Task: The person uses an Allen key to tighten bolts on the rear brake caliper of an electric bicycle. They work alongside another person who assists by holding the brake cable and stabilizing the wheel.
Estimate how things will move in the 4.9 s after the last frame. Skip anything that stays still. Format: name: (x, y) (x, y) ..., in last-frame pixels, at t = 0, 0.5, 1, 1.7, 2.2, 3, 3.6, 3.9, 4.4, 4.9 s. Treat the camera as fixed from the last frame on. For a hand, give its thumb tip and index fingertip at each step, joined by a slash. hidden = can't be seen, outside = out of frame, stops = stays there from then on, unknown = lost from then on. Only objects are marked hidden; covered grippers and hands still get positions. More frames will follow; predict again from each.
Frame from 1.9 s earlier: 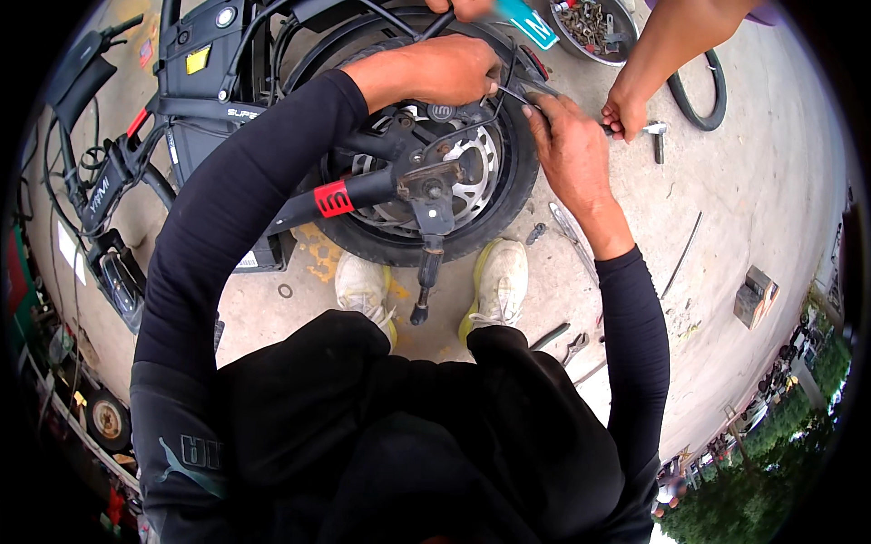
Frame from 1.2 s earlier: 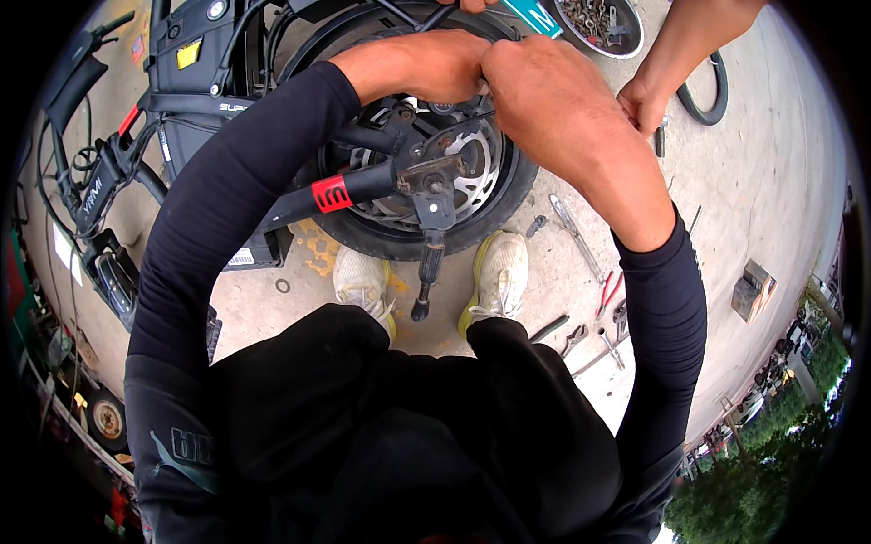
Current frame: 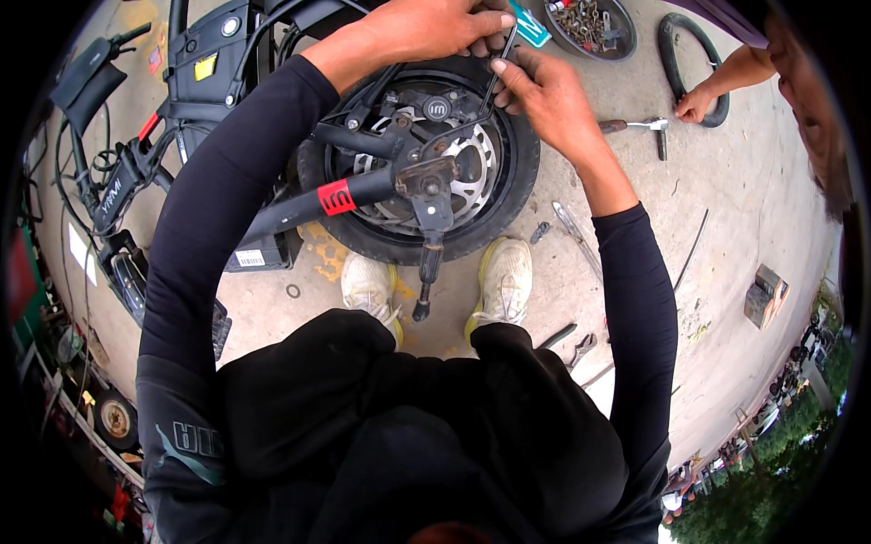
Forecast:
silver Allen key: (498, 71) (490, 71) (484, 73) (479, 80) (481, 78) (483, 68) (462, 37) (432, 63) (422, 68) (422, 73)
left hand: (509, 17)/(505, 23) (507, 19)/(505, 17) (496, 19)/(495, 27) (509, 29)/(493, 22) (495, 33)/(478, 27) (427, 121)/(452, 90) (433, 40)/(443, 29) (404, 42)/(406, 26) (414, 65)/(402, 58) (416, 58)/(397, 64)
right hand: (495, 65)/(495, 78) (488, 62)/(486, 75) (482, 62)/(480, 75) (476, 60)/(478, 59) (486, 63)/(476, 68) (475, 60)/(482, 62) (477, 57)/(483, 48) (455, 76)/(459, 72) (434, 74)/(449, 73) (432, 80)/(441, 83)

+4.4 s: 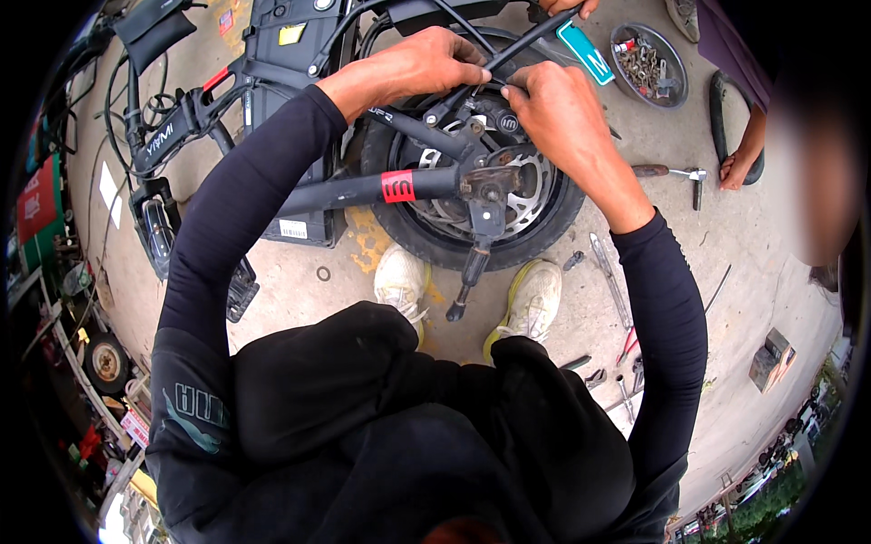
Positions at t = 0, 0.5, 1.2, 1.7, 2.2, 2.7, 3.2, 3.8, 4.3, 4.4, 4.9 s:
silver Allen key: (499, 83) (498, 88) hidden hidden (506, 88) (512, 81) (589, 131) (517, 258) (632, 212) (580, 242) (534, 257)
e-bike rear wheel with brake disc: (475, 163) (475, 163) (475, 163) (475, 163) (475, 163) (475, 163) (475, 163) (476, 161) (493, 163) (498, 163) (491, 167)
left hand: (492, 79)/(478, 71) (494, 73)/(472, 75) (497, 71)/(485, 79) (496, 70)/(487, 81) (504, 75)/(481, 87) (502, 74)/(482, 86) (499, 116)/(488, 86) (487, 71)/(472, 57) (492, 102)/(500, 74) (500, 122)/(518, 87) (487, 129)/(531, 101)
right hand: (510, 91)/(522, 93) (506, 96)/(512, 101) (480, 78)/(493, 95) (489, 84)/(501, 95) (520, 101)/(519, 93) (536, 98)/(537, 91) (577, 139)/(565, 139) (470, 261)/(477, 281) (596, 200)/(588, 208) (547, 232)/(544, 243) (496, 257)/(503, 275)

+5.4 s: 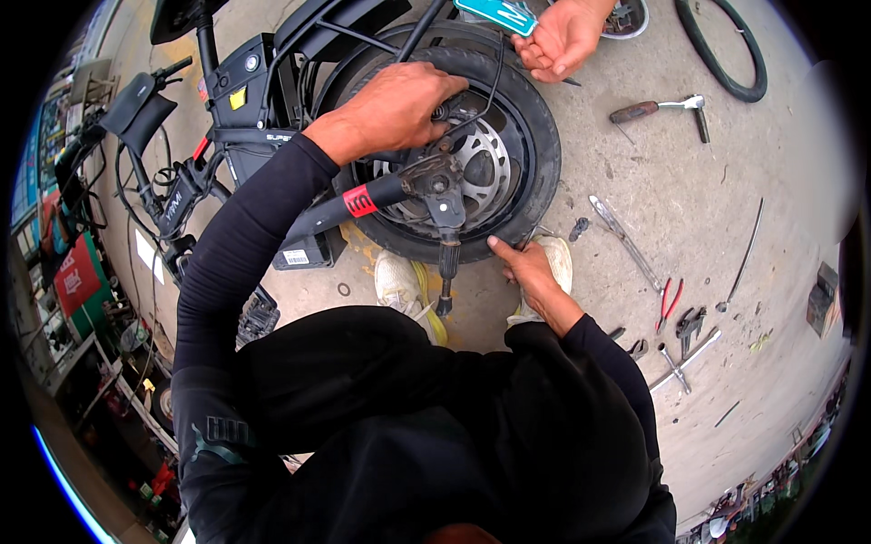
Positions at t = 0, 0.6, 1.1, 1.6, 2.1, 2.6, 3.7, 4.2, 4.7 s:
silver Allen key: (532, 233) (598, 136) (594, 186) (634, 116) (601, 189) (565, 215) (559, 221) (572, 230) hidden
e-bike rear wheel with brake disc: (445, 156) (445, 157) (443, 157) (441, 156) (441, 156) (449, 163) (444, 162) (413, 162) (413, 162)
left hand: (436, 122)/(460, 80) (432, 119)/(461, 77) (420, 121)/(444, 81) (426, 126)/(442, 85) (429, 102)/(434, 77) (402, 90)/(402, 46) (61, 170)/(70, 172) (409, 164)/(390, 157) (407, 163)/(441, 141)
right hand: (490, 239)/(501, 254) (554, 149)/(567, 153) (555, 186)/(571, 185) (582, 119)/(591, 122) (599, 185)/(589, 185) (532, 203)/(542, 215) (536, 220)/(540, 234) (562, 236)/(545, 245) (454, 241)/(463, 239)

